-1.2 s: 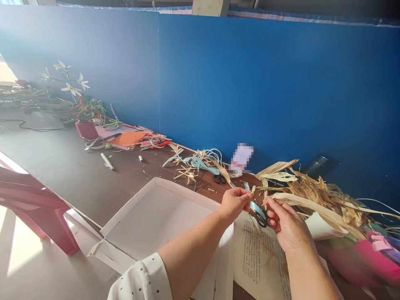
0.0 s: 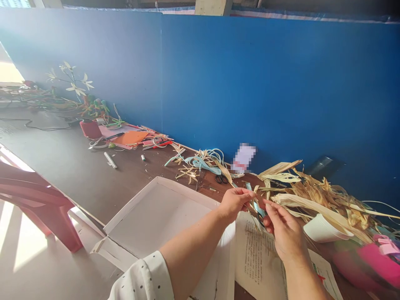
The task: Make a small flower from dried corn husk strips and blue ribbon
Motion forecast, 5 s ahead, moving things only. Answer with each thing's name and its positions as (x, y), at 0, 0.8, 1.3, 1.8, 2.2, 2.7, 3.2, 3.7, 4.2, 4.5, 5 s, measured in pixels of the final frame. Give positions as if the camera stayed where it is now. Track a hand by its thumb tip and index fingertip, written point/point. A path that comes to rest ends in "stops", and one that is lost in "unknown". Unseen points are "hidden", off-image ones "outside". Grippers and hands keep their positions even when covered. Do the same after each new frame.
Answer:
small corn husk flower: (256, 195) (260, 199) (258, 198) (259, 198) (260, 197) (261, 200) (265, 202) stops
left hand: (258, 193)/(255, 197) (262, 197)/(259, 201) (260, 196)/(257, 199) (261, 197)/(258, 200) (260, 196)/(257, 200) (263, 200)/(257, 203) (265, 204)/(261, 205) (267, 206)/(262, 206) (270, 207)/(262, 207) (271, 208)/(262, 205) (269, 207)/(265, 204)
right hand: (266, 205)/(262, 201) (263, 212)/(261, 208) (261, 214)/(258, 211) (267, 208)/(258, 208) (264, 211)/(264, 210) (267, 206)/(268, 206) (270, 205)/(271, 205) stops

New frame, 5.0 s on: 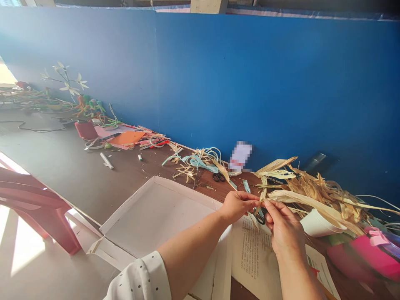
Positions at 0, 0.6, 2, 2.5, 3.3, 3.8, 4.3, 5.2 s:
yellow hot glue gun: hidden hidden (299, 264) (299, 252) (298, 235) (296, 233) stops

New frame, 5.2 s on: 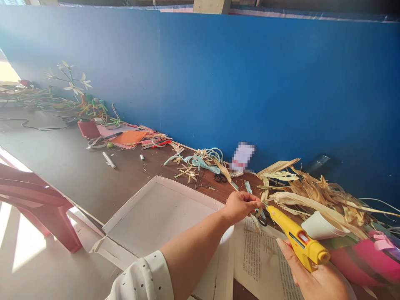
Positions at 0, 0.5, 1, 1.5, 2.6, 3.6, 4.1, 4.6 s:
yellow hot glue gun: (298, 236) (297, 235) (297, 234) (298, 235) (299, 235) hidden hidden (305, 273)
right hand: (282, 245)/(289, 254) (284, 245)/(286, 253) (283, 244)/(285, 250) (284, 244)/(289, 248) (290, 257)/(282, 245) unknown

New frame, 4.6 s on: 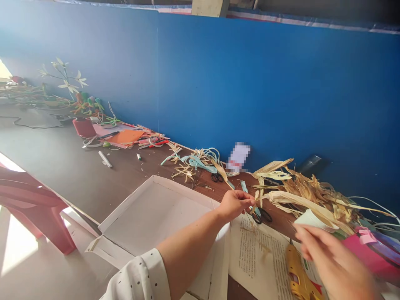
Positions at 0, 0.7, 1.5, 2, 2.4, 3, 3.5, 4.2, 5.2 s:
right hand: (286, 223)/(284, 220) (259, 202)/(260, 202) (257, 204)/(258, 202) (255, 204)/(255, 203) (256, 203)/(256, 201) (251, 203)/(251, 200) (254, 203)/(253, 203) (260, 207)/(258, 204) (260, 208)/(257, 206)

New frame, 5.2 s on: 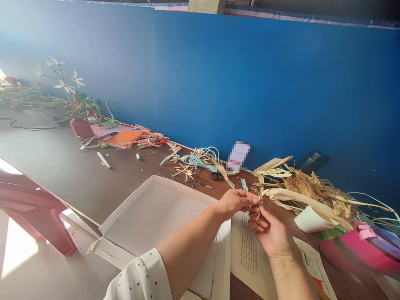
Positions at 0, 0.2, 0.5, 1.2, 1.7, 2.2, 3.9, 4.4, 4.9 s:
small corn husk flower: (261, 198) (260, 198) (260, 197) (260, 197) (260, 197) (253, 191) (253, 191) (254, 193) (255, 195)
left hand: (261, 200)/(260, 202) (262, 200)/(260, 202) (261, 200)/(261, 201) (263, 201)/(261, 202) (265, 201)/(260, 202) (254, 193)/(252, 194) (252, 195)/(252, 195) stops
right hand: (260, 206)/(258, 204) (260, 205)/(258, 204) (261, 205)/(258, 203) (261, 205)/(259, 204) (260, 207)/(259, 205) (295, 207)/(293, 203) unknown

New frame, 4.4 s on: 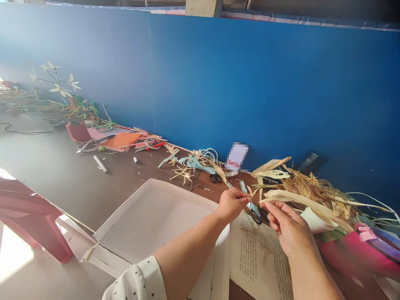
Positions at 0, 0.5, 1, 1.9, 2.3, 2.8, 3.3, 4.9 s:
small corn husk flower: (253, 195) (254, 198) (255, 198) (256, 198) (256, 199) (256, 200) stops
left hand: (252, 199)/(251, 199) (252, 199)/(252, 199) (250, 200)/(254, 200) (251, 202)/(256, 201) (252, 202)/(253, 200) (255, 204)/(255, 203) (258, 205)/(255, 204) (260, 203)/(255, 205)
right hand: (266, 202)/(266, 202) (257, 201)/(258, 202) (256, 201)/(258, 202) (256, 201)/(258, 202) (257, 202)/(258, 203) stops

